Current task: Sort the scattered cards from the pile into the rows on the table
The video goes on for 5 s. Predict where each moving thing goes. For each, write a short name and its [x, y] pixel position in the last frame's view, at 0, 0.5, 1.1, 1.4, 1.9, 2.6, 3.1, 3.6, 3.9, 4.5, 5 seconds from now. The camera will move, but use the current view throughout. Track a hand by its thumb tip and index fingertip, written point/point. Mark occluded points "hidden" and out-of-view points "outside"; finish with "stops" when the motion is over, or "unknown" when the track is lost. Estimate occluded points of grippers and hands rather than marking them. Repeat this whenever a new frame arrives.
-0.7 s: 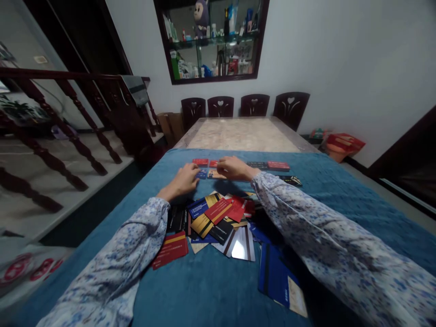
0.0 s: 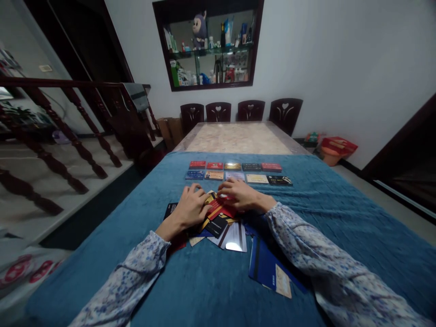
dark red card with gold stripe: [215, 208] [214, 209] [214, 207] [213, 205] [212, 199] [211, 196] [212, 195] [214, 193] [220, 190] [240, 183] [254, 174]
left hand: [210, 206]/[211, 202] [215, 220]/[210, 211] [211, 213]/[207, 216] [203, 208]/[207, 211] [200, 203]/[209, 194] [200, 201]/[209, 190] [203, 203]/[208, 187] [206, 202]/[210, 186] [211, 199]/[215, 185] [229, 190]/[233, 179] [243, 181]/[247, 174]
right hand: [224, 202]/[217, 197] [227, 208]/[217, 205] [225, 207]/[219, 206] [224, 201]/[220, 203] [225, 198]/[216, 193] [223, 198]/[214, 188] [223, 200]/[215, 187] [224, 199]/[217, 185] [227, 197]/[221, 182] [247, 190]/[243, 178] [263, 181]/[260, 174]

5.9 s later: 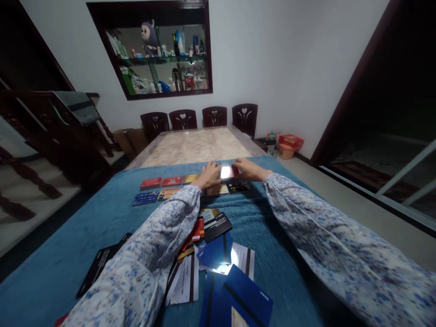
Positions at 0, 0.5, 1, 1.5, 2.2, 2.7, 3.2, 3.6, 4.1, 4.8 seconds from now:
left hand: [220, 179]/[221, 174] [222, 176]/[224, 172] [224, 178]/[225, 175] [224, 179]/[226, 175] [214, 176]/[217, 170] [196, 192]/[203, 188] [177, 220]/[184, 214] [154, 238]/[170, 231] [156, 245]/[168, 239] [156, 249]/[167, 239]
right hand: [238, 176]/[235, 175] [238, 176]/[234, 170] [239, 176]/[234, 172] [239, 178]/[232, 170] [234, 172]/[231, 167] [218, 180]/[217, 183] [204, 204]/[202, 206] [184, 227]/[182, 225] [169, 255]/[174, 239] [169, 253]/[173, 245]

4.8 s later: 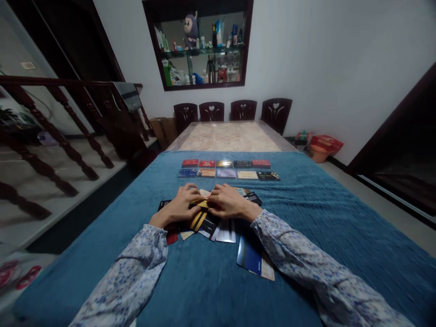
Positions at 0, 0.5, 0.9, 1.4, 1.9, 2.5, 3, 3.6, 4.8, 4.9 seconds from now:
gold card: [203, 203] [206, 195] [207, 194] [208, 192] [211, 191] [207, 193] stops
left hand: [199, 207]/[207, 202] [194, 197]/[205, 192] [193, 197]/[205, 188] [195, 195]/[201, 192] [197, 194]/[203, 191] [201, 196]/[206, 195] [195, 197]/[201, 189] [196, 200]/[202, 187] stops
right hand: [210, 210]/[211, 207] [214, 195]/[210, 195] [218, 197]/[209, 187] [219, 193]/[217, 193] [214, 187]/[211, 187] [209, 194]/[210, 194] [219, 195]/[212, 188] [219, 197]/[211, 186] stops

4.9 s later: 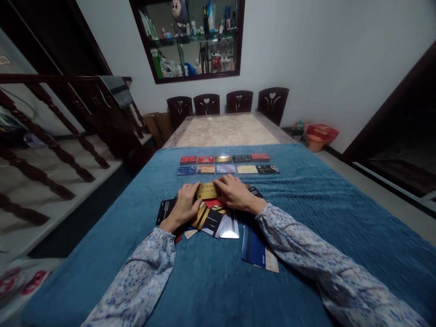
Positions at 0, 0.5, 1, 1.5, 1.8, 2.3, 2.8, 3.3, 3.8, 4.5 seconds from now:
gold card: [208, 191] [208, 191] [210, 191] [214, 183] [218, 174] [220, 163] [223, 158] stops
left hand: [199, 199]/[202, 184] [199, 200]/[203, 187] [200, 199]/[203, 188] [204, 190]/[207, 182] [208, 181]/[211, 173] [213, 170]/[215, 163] [216, 164]/[217, 160] stops
right hand: [220, 197]/[213, 183] [219, 198]/[215, 186] [221, 198]/[219, 188] [224, 190]/[222, 180] [228, 181]/[226, 173] [230, 169]/[229, 163] [230, 164]/[229, 159] stops

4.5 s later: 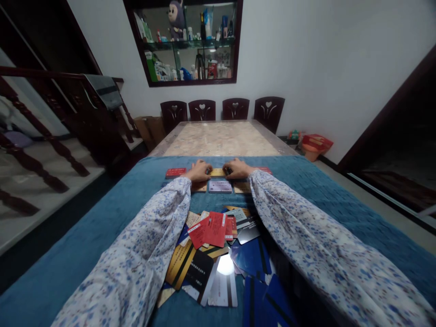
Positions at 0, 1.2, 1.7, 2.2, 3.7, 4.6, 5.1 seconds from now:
bright red card with emblem: [216, 229] [216, 229] [216, 229] [214, 226] [212, 221] [208, 218] [208, 216]
left hand: [209, 179]/[212, 172] [202, 206]/[206, 203] [206, 228]/[211, 222] [219, 242]/[212, 233] [201, 230]/[208, 226] [194, 226]/[203, 214] [195, 226]/[202, 210]
right hand: [226, 179]/[223, 171] [224, 204]/[216, 200] [225, 219]/[212, 214] [224, 225]/[214, 219] [223, 214]/[217, 215] [227, 216]/[217, 205] [224, 220]/[215, 206]

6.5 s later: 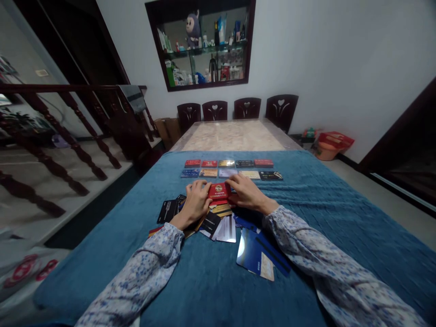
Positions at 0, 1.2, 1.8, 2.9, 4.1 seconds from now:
bright red card with emblem: [218, 191] [211, 168] [211, 163] stops
left hand: [208, 198]/[212, 184] [200, 175]/[207, 168] [202, 168]/[206, 164] [201, 168]/[205, 167] [203, 171]/[206, 171]
right hand: [230, 196]/[225, 185] [219, 175]/[219, 168] [217, 168]/[217, 163] [216, 167]/[216, 165] [219, 166]/[220, 168]

